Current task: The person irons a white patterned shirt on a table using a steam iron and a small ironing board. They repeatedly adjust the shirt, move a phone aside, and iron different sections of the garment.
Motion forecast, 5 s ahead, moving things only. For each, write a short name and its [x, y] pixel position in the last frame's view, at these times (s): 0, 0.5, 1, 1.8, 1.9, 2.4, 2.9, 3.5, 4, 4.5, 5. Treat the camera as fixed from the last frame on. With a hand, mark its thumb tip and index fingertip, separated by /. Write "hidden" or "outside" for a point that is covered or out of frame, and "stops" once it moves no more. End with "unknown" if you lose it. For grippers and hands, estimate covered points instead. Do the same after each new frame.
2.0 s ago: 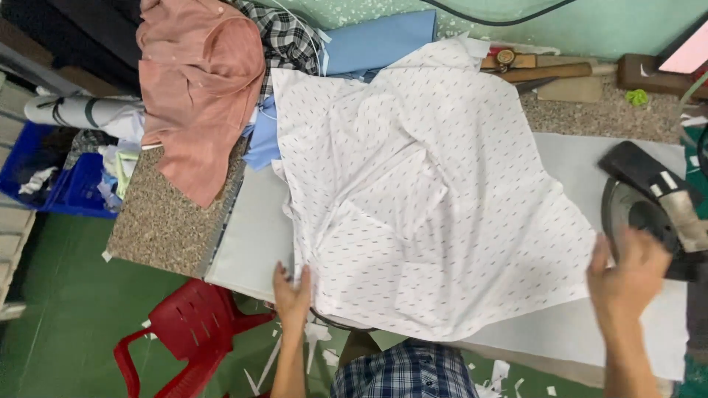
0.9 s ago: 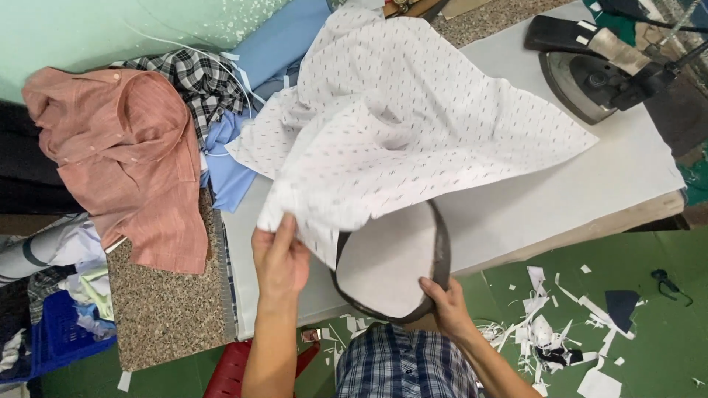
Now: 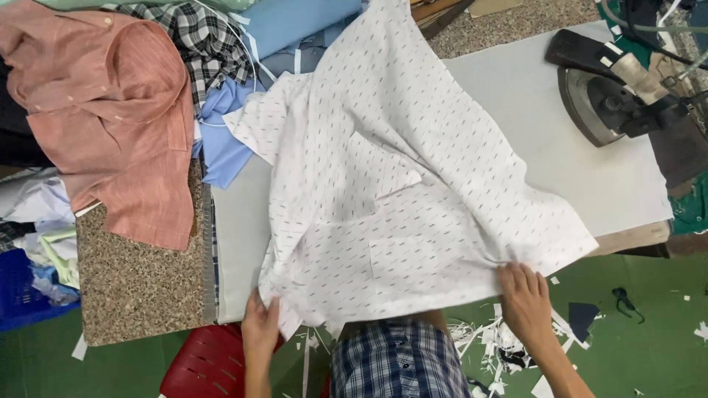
white patterned shirt: [393, 188] [398, 178] [392, 171] stops
steam iron: [614, 102] [614, 102] [621, 100] [481, 231] [447, 245] [392, 238] [438, 238] [422, 222] [450, 207] [444, 259] [458, 237]
left hand: [278, 301]/[253, 289] [412, 252]/[390, 224] [530, 231]/[500, 200] [407, 269]/[355, 243] [405, 273]/[349, 242] [400, 283]/[331, 250] [400, 282]/[341, 245] stops
right hand: [503, 305]/[501, 270] [433, 232]/[431, 207] [639, 127]/[655, 88] [470, 235]/[458, 207] [429, 249]/[423, 223] [373, 244]/[388, 226] [421, 243]/[437, 229] [415, 235]/[418, 211] [440, 202]/[451, 182] [427, 260]/[441, 236] [433, 226]/[453, 216]

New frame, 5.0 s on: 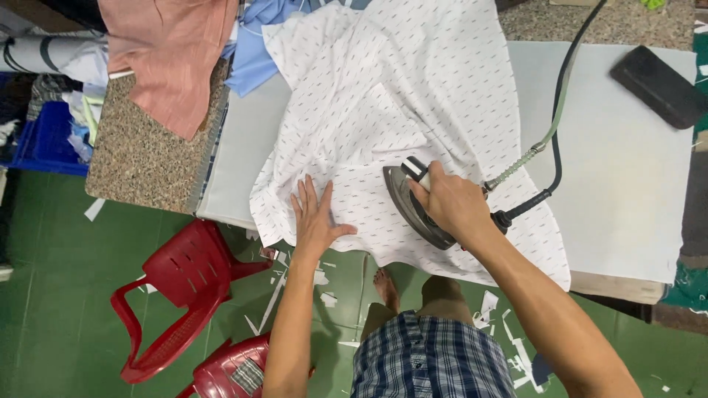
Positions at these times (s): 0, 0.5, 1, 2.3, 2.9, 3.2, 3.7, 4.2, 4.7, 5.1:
white patterned shirt: [398, 133] [398, 133] [398, 133] [398, 133] [398, 133] [398, 133] [398, 133] [405, 141] [414, 116] [391, 132]
steam iron: [429, 205] [532, 242] [636, 210] stops
black phone-like rectangular block: [658, 87] [658, 87] [654, 93] [416, 195] [331, 219] [215, 169] [226, 168] stops
left hand: [362, 232]/[330, 182] [450, 155]/[425, 115] [631, 116]/[665, 83] [415, 218]/[423, 188] [326, 241]/[314, 211] [229, 183]/[207, 171] [252, 206]/[235, 193] [248, 175]/[253, 165] [231, 143]/[230, 133] [247, 203]/[227, 188]
right hand: [409, 185]/[435, 186] [533, 221]/[541, 217] [634, 229]/[666, 195] [414, 239]/[421, 226] [422, 269]/[416, 256] [422, 330]/[417, 326] [409, 275]/[400, 275] [464, 257]/[451, 266] [463, 196]/[450, 207] [450, 235]/[455, 239]

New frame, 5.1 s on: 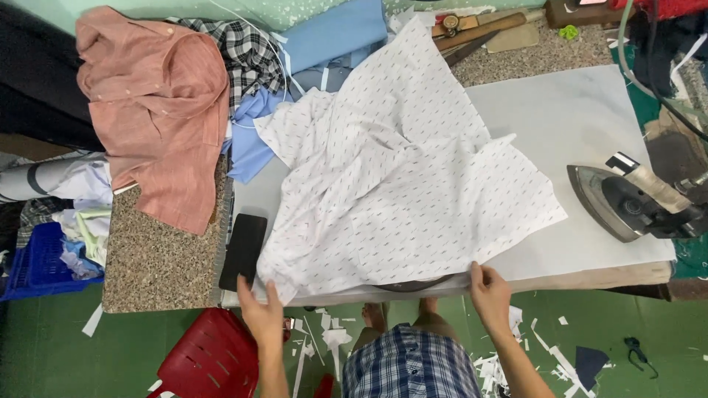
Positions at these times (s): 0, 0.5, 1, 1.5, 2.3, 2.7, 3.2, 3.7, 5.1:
steam iron: [628, 199] [628, 199] [633, 202] [443, 241] [421, 241] [422, 248] [431, 228] [467, 256] [565, 116]
left hand: [276, 283]/[253, 274] [439, 250]/[415, 220] [512, 281]/[488, 247] [400, 242]/[386, 212] [399, 248]/[383, 214] [400, 249]/[384, 214] [400, 248]/[383, 214] [398, 246]/[379, 213] [541, 197]/[536, 178]
right hand: [471, 265]/[476, 267] [543, 211]/[551, 195] [637, 184]/[642, 178] [435, 224]/[446, 211] [414, 211]/[430, 219] [415, 225]/[431, 234] [429, 198]/[446, 207] [485, 222]/[496, 224] [533, 124]/[539, 115]

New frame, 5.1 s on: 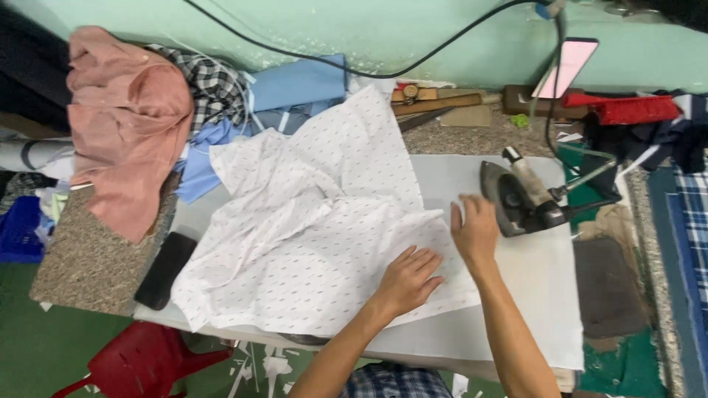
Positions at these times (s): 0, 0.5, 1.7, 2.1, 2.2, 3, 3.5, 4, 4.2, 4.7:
white patterned shirt: [321, 227] [341, 223] [389, 217] [397, 238] [398, 239] [400, 245] [392, 246] [393, 244] [405, 238] [414, 240]
steam iron: [522, 197] [522, 197] [524, 192] [527, 193] [527, 193] [527, 193] [527, 193] [521, 196] [521, 246] [621, 300]
round white pressing pad with dark rim: [304, 338] [304, 338] [304, 338] [304, 338] [297, 286] [205, 214] [193, 189] stops
left hand: [442, 279]/[442, 259] [172, 303]/[162, 302] [474, 267]/[478, 251] [466, 320]/[465, 289] [339, 286]/[332, 268] [159, 246]/[163, 246] [387, 319]/[391, 299] [419, 294]/[436, 290] [481, 278]/[499, 275] [539, 294]/[548, 295]
right hand: [454, 205]/[459, 197] [216, 288]/[215, 280] [524, 199]/[526, 185] [457, 250]/[467, 231] [466, 242]/[472, 234] [446, 268]/[445, 246] [400, 336]/[388, 302] [524, 175]/[522, 152] [535, 226]/[530, 202] [635, 277]/[649, 264]

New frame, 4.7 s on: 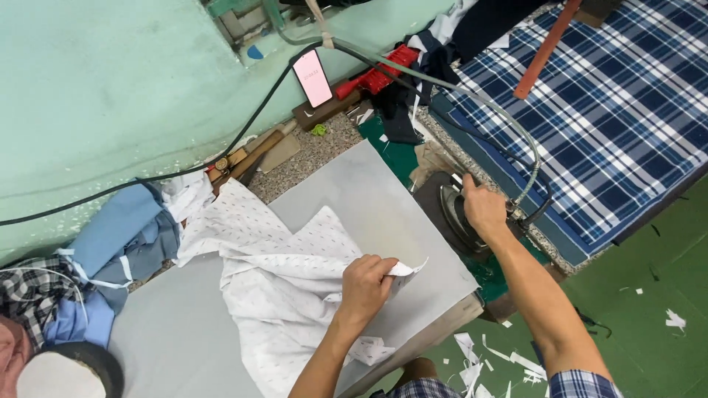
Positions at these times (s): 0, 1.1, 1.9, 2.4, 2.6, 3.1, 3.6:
white patterned shirt: [290, 290] [258, 394] [31, 276] [231, 260] [262, 264] [274, 276] [282, 264]
steam iron: [470, 216] [449, 231] stops
left hand: [391, 269]/[395, 265] outside outside outside/[137, 393] outside [182, 383]/[178, 373] [181, 351]/[167, 342]
right hand: [465, 193]/[466, 177] [322, 329]/[310, 304] [131, 87]/[194, 120] [365, 253]/[356, 241] [397, 273]/[385, 259] [306, 301]/[298, 290] [296, 287]/[300, 261]

